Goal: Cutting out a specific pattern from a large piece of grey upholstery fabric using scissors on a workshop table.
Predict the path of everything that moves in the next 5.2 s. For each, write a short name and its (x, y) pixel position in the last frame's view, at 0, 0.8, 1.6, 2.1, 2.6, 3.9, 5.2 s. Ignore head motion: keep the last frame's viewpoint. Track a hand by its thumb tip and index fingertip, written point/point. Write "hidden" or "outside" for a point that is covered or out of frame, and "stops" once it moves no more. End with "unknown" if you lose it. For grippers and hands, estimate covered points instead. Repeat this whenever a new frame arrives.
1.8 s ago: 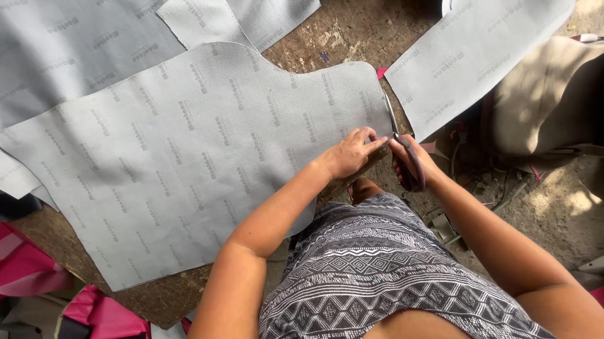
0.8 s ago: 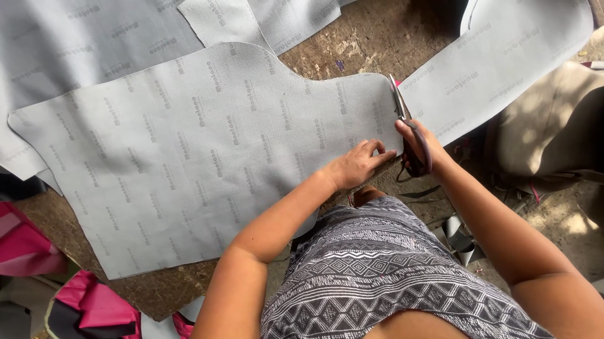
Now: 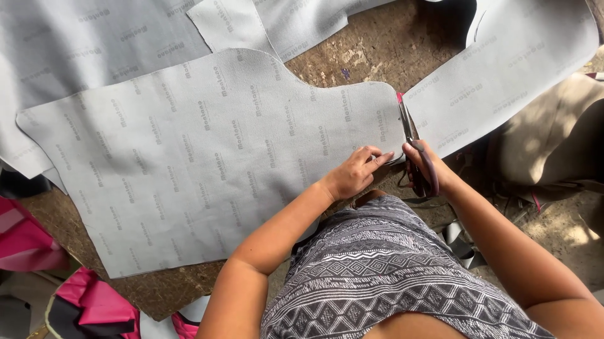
large dark-handled scissors: (413, 146) (411, 135) (468, 167) (464, 153) (471, 138) (440, 147) (417, 163)
grey fabric pattern panel: (203, 157) (203, 157) (203, 157) (203, 157) (203, 157) (273, 186) (272, 185)
left hand: (370, 169)/(394, 151) (371, 171)/(394, 155) (379, 178)/(386, 169) (388, 176)/(392, 175) (386, 173)/(387, 172) (395, 168)/(398, 169) (402, 173)/(402, 175)
right hand: (403, 141)/(404, 150) (400, 129)/(403, 139) (450, 178)/(446, 169) (456, 170)/(459, 170) (466, 157)/(465, 150) (438, 166)/(436, 155) (412, 176)/(424, 170)

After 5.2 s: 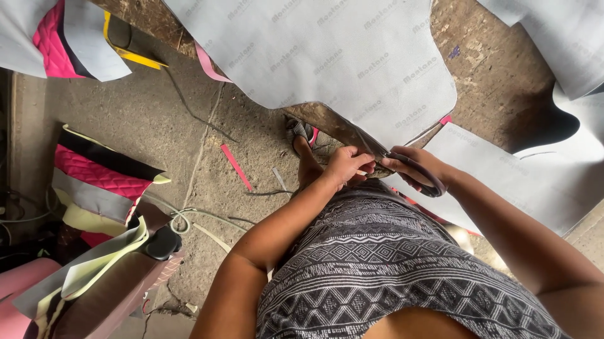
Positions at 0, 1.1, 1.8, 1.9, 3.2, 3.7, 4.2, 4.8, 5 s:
large dark-handled scissors: (398, 160) (373, 135) (358, 121) (357, 119) (361, 98) (353, 105) (510, 151) (408, 180) (386, 188)
grey fabric pattern panel: (307, 19) (284, 14) stops
left hand: (375, 156)/(371, 158) (371, 169)/(370, 168) (368, 179)/(366, 179) (368, 180)/(366, 179) (368, 191)/(368, 189) (364, 195)/(363, 193) (390, 131)/(394, 138) (386, 128)/(402, 121) (361, 139)/(386, 126)
right hand: (384, 162)/(391, 171) (357, 139)/(368, 146) (343, 127)/(353, 137) (343, 127)/(354, 136) (351, 116)/(351, 102) (346, 126)/(351, 107) (483, 146)/(488, 154) (394, 172)/(392, 178) (373, 178)/(374, 181)

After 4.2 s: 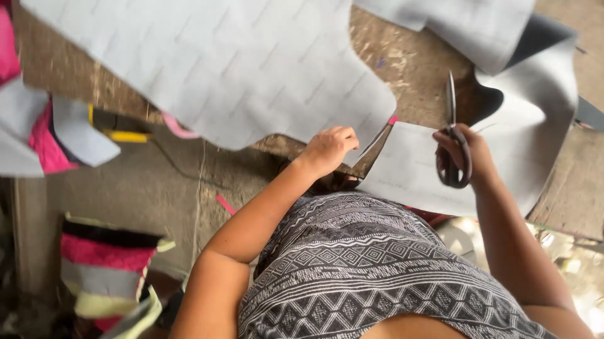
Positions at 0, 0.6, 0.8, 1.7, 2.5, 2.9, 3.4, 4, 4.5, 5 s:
large dark-handled scissors: (453, 134) (376, 184) (359, 196) (344, 194) (412, 163) (423, 153) (413, 156) (419, 143) (411, 131) (412, 117)
grey fabric pattern panel: (212, 42) (212, 42) (212, 42) (212, 42) outside outside outside outside outside outside
left hand: (347, 144)/(353, 149) (346, 142)/(357, 133) (326, 158)/(343, 140) (349, 142)/(350, 142) (371, 107)/(378, 95) (367, 115)/(372, 102) (369, 141)/(373, 113) (372, 131)/(375, 111) (374, 123)/(374, 122) (375, 121)/(376, 120)
right hand: (429, 136)/(437, 141) (362, 179)/(362, 186) (344, 189)/(347, 192) (334, 185)/(331, 192) (398, 156)/(411, 159) (409, 150)/(420, 152) (402, 152)/(398, 165) (414, 133)/(406, 160) (400, 128)/(403, 140) (398, 118)/(404, 123)

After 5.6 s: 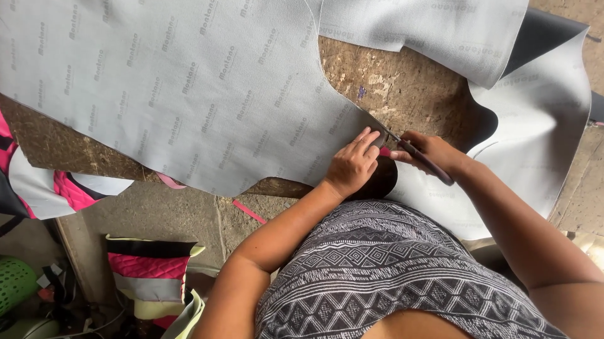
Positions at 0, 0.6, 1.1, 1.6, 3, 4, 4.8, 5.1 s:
large dark-handled scissors: (408, 147) (405, 126) (362, 109) (349, 102) (351, 111) (327, 38) (331, 43) (326, 62)
grey fabric pattern panel: (183, 73) (179, 77) (163, 91) (157, 94) (160, 93) (152, 84) (153, 68) (155, 67)
left hand: (372, 154)/(372, 154) (368, 155)/(367, 158) (357, 164)/(356, 170) (348, 169)/(348, 174) (329, 163)/(330, 167) (338, 169)/(336, 167) (304, 68)/(300, 61) (297, 65)/(293, 63)
right hand: (389, 153)/(398, 147) (389, 131)/(394, 131) (342, 118)/(355, 112) (328, 106)/(342, 108) (338, 98)/(339, 113) (313, 67)/(325, 44) (303, 68)/(316, 39) (316, 80)/(320, 46)

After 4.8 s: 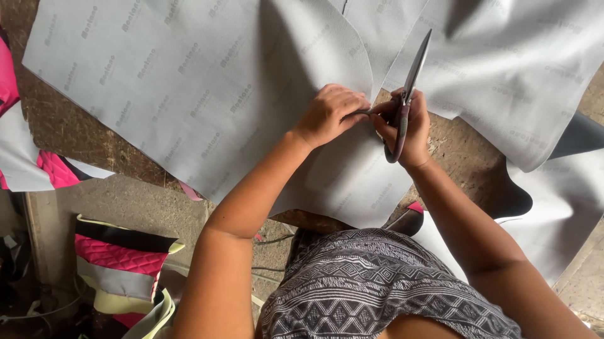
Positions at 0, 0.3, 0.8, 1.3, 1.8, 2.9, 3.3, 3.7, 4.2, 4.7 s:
large dark-handled scissors: (406, 102) (397, 119) (399, 122) (424, 129) (488, 188) (457, 206) (453, 193) (446, 193) (446, 205) (432, 205)
grey fabric pattern panel: (219, 85) (221, 84) (223, 83) (228, 82) (241, 87) (259, 80) (261, 81) (257, 81) (251, 88) (228, 91)
left hand: (369, 115)/(367, 109) (365, 113)/(361, 110) (363, 116)/(359, 114) (370, 114)/(371, 107) (402, 187)/(413, 181) (413, 182)/(413, 178) (418, 188)/(419, 182) (416, 188)/(417, 184) (414, 211)/(418, 198) (398, 196)/(400, 192)
right hand: (370, 117)/(392, 94) (381, 132)/(397, 104) (386, 142)/(401, 113) (405, 133)/(422, 115) (467, 187)/(477, 184) (438, 204)/(455, 196) (430, 197)/(445, 185) (420, 198)/(437, 185) (411, 202)/(435, 191) (410, 201)/(432, 189)

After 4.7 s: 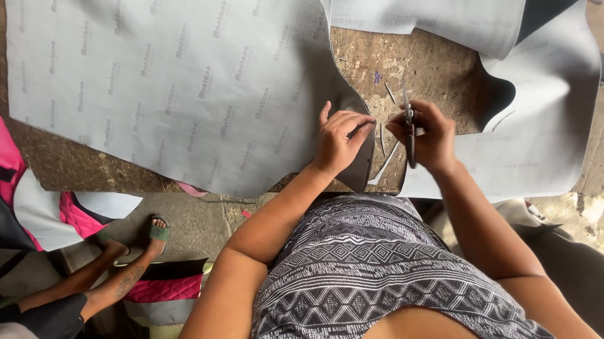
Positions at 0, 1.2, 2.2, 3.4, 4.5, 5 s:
large dark-handled scissors: (410, 122) (470, 122) (404, 206) (396, 188) (388, 196) (385, 196)
grey fabric pattern panel: (184, 75) (194, 82) (227, 70) (231, 68) (224, 64) (219, 64)
left hand: (374, 125)/(374, 121) (388, 126)/(394, 111) (361, 179)/(366, 170) (377, 183)/(383, 179) (376, 171)/(376, 169) (370, 168)/(369, 165)
right hand: (388, 128)/(404, 107) (448, 121)/(457, 120) (390, 200)/(394, 199) (373, 181)/(389, 178) (379, 197)/(394, 186) (383, 201)/(392, 187)

